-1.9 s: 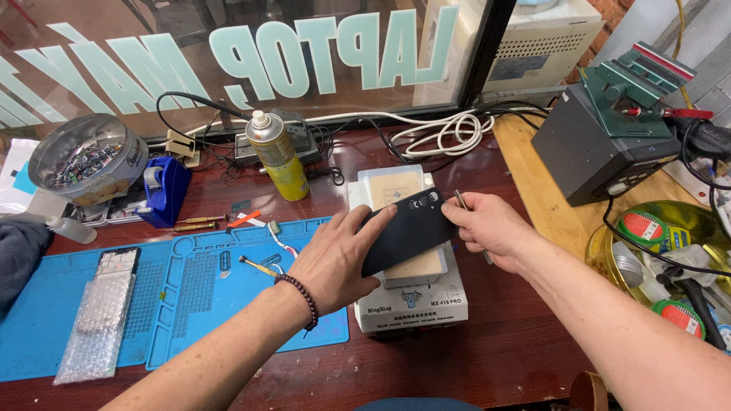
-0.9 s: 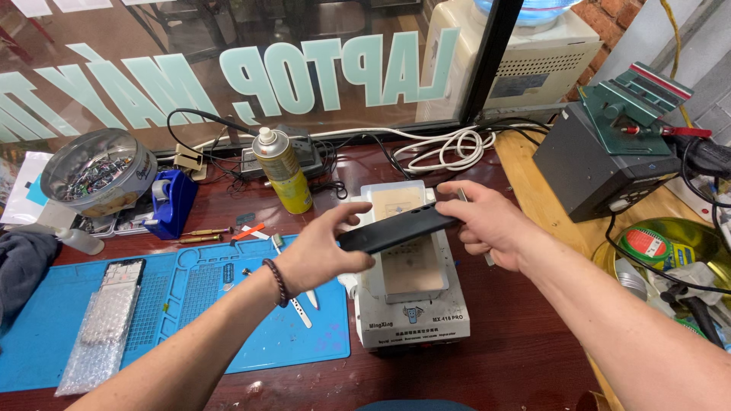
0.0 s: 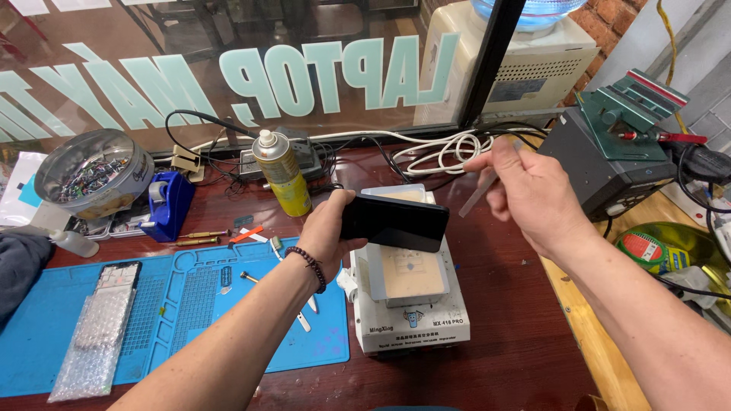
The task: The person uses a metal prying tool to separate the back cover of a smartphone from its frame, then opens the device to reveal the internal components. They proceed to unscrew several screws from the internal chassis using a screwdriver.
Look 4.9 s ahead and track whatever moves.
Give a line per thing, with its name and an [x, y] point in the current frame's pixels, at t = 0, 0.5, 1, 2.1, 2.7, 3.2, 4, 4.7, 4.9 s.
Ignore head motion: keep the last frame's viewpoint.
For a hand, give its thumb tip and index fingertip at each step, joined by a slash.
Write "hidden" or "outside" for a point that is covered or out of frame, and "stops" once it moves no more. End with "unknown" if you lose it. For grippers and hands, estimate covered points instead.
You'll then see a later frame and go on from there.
smartphone body: [394, 223] [392, 221] [400, 223] [408, 241] [407, 243] [412, 239] [375, 247] [375, 239] [373, 245]
dark phone back cover: hidden hidden [400, 219] [407, 238] [407, 241] [412, 237] [375, 247] [375, 239] [373, 245]
flat metal prying tool: [477, 193] [476, 213] [474, 230] [471, 225] [480, 247] [481, 260] [442, 214] [450, 208] [451, 207]
left hand: [349, 192]/[357, 201] [349, 194]/[357, 204] [373, 253]/[364, 221] [371, 288]/[383, 218] [377, 290]/[378, 214] [387, 291]/[387, 221] [378, 225]/[387, 228] [375, 220]/[380, 213] [375, 225]/[377, 218]
right hand: [501, 143]/[472, 172] [446, 207]/[443, 226] [458, 215]/[443, 196] [445, 227]/[451, 222] [444, 232]/[450, 234] [446, 218]/[445, 227] [407, 171]/[405, 186] [414, 197]/[410, 183] [415, 203]/[409, 177]

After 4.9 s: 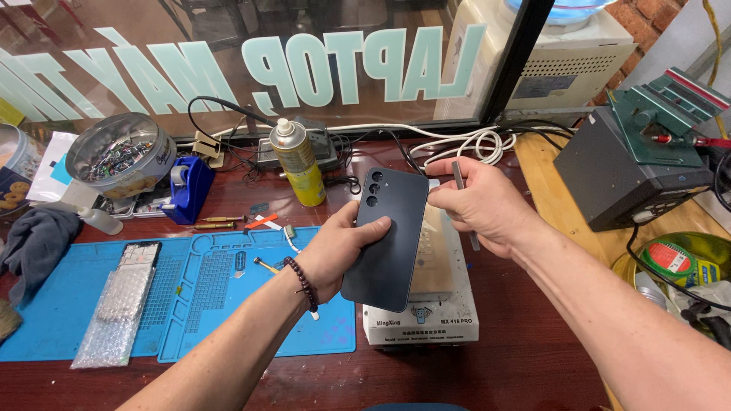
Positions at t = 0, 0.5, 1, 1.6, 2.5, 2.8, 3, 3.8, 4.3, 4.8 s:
smartphone body: [385, 240] [394, 247] [403, 245] [397, 247] [204, 281] [178, 298] [181, 302] [216, 263] [253, 256] [344, 229]
dark phone back cover: [385, 240] [394, 247] [405, 246] [401, 249] [155, 285] [112, 300] [113, 304] [151, 266] [205, 244] [308, 229]
flat metal prying tool: [466, 205] [448, 198] [474, 235] [472, 234] [310, 217] [273, 219] [268, 221] hidden hidden [212, 271]
small SIM tray: hidden hidden hidden [439, 208] [283, 220] [263, 234] hidden hidden hidden [239, 274]
left hand: [388, 219]/[390, 212] [399, 226]/[390, 224] [408, 226]/[398, 226] [402, 227]/[393, 229] [196, 265]/[204, 268] [164, 282]/[172, 284] [168, 287]/[175, 290] [208, 250]/[223, 245] [199, 231]/[259, 229] [343, 213]/[351, 203]
right hand: [429, 199]/[425, 172] [437, 211]/[425, 194] [447, 208]/[444, 212] [448, 202]/[443, 209] [286, 218]/[294, 209] [265, 233]/[268, 230] [259, 232]/[265, 232] [209, 289]/[232, 235] [256, 258]/[275, 218] [342, 226]/[374, 189]

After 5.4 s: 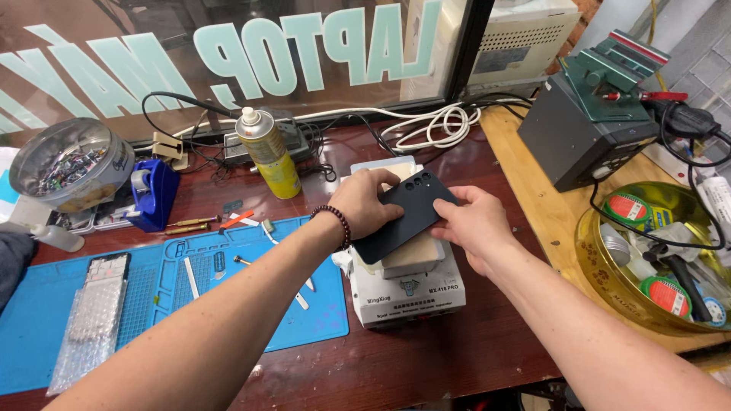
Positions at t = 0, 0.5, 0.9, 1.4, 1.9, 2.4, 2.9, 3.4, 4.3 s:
smartphone body: [402, 218] [411, 234] [405, 230] [401, 232] [399, 231] [398, 231] [394, 231] [394, 231] [400, 227]
dark phone back cover: [402, 216] [406, 205] [372, 179] stops
small black camera lens piece: hidden hidden [418, 194] [413, 193] [414, 193] [416, 189] [299, 227] [192, 286] [184, 278]
left hand: [400, 216]/[396, 186] [394, 242]/[380, 199] [354, 170]/[369, 190] [352, 190]/[357, 193] [353, 197]/[357, 176] [321, 170]/[312, 168] [300, 222]/[305, 226] [178, 288]/[179, 278] [375, 239]/[374, 250]
right hand: [437, 201]/[439, 194] [466, 179]/[449, 199] [465, 199]/[460, 197] [416, 239]/[439, 211] [420, 238]/[440, 211] [426, 207]/[431, 186] [364, 213]/[362, 198] [387, 204]/[381, 200] [448, 203]/[444, 176]

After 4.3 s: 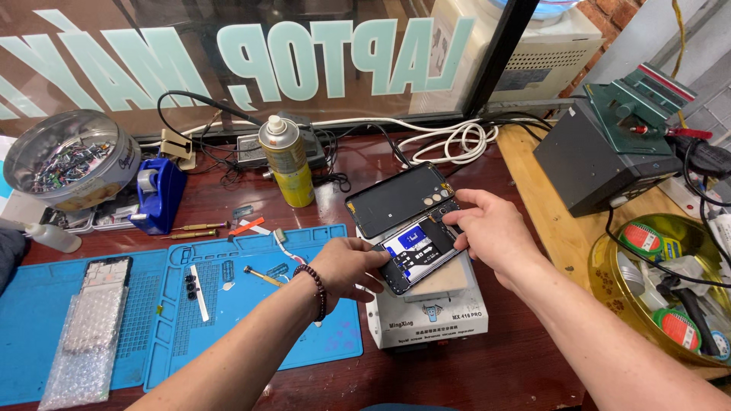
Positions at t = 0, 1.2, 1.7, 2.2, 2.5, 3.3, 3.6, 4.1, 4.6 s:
brass screwdriver: [265, 277] [265, 277] [264, 279] [263, 280] [246, 234] [394, 175] [450, 187] [490, 187] [475, 208]
left hand: [389, 254]/[386, 264] [384, 257]/[380, 268] [287, 256]/[288, 263] [263, 273]/[259, 281] [259, 241]/[250, 230] [399, 184]/[393, 175] [422, 194]/[417, 177] [414, 283]/[394, 241] [400, 280]/[395, 245]
right hand: [466, 222]/[461, 193] [466, 230]/[461, 201] [453, 221]/[449, 202] [452, 233]/[444, 218] [453, 227]/[443, 213] [390, 211]/[394, 197] [436, 201]/[426, 180] [472, 185]/[475, 178] [465, 203]/[477, 165]

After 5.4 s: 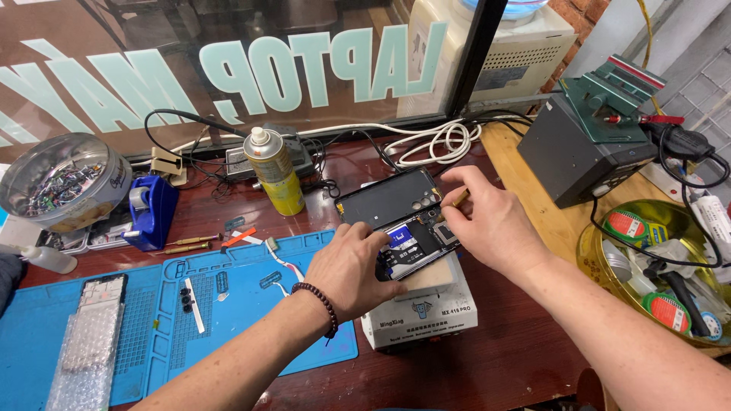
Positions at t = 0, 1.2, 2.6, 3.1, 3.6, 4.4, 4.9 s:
brass screwdriver: [452, 202] [448, 200] [456, 203] [437, 196] [428, 195] [447, 197] [460, 199]
left hand: [398, 291]/[384, 243] [362, 223]/[336, 194] [416, 276]/[417, 246] [412, 274]/[416, 248] [404, 267]/[409, 240] [415, 270]/[420, 244] [420, 271]/[422, 245]
right hand: [448, 208]/[448, 179] [442, 209]/[443, 188] [448, 210]/[448, 190] [434, 205]/[430, 191] [431, 192]/[420, 185] [438, 196]/[429, 186] [450, 201]/[441, 188]

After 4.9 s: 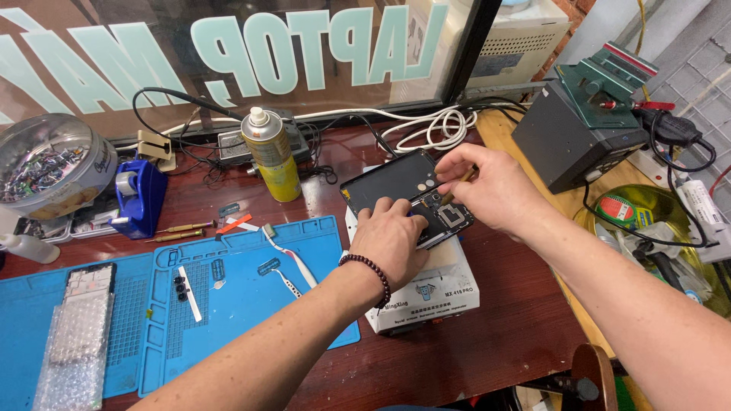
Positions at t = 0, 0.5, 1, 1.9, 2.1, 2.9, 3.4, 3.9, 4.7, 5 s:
smartphone body: [425, 223] [414, 226] [403, 227] [396, 228] [395, 228] [396, 235] [407, 229] stops
brass screwdriver: [459, 184] [454, 188] [471, 190] [468, 196] [471, 196] [459, 177] [461, 179] [444, 184] [438, 174] [438, 174]
left hand: [420, 256]/[421, 230] [416, 219]/[412, 217] [413, 212]/[410, 217] [402, 225]/[403, 210] [403, 227]/[406, 212] [361, 178]/[366, 173] [416, 247]/[412, 226] stops
right hand: [449, 186]/[441, 173] [447, 184]/[439, 169] [462, 186]/[458, 169] [465, 189]/[461, 173] [468, 187]/[464, 172] [453, 171]/[449, 158] [456, 171]/[450, 161] [437, 170]/[438, 164] [439, 173]/[431, 168] [439, 170]/[423, 166]

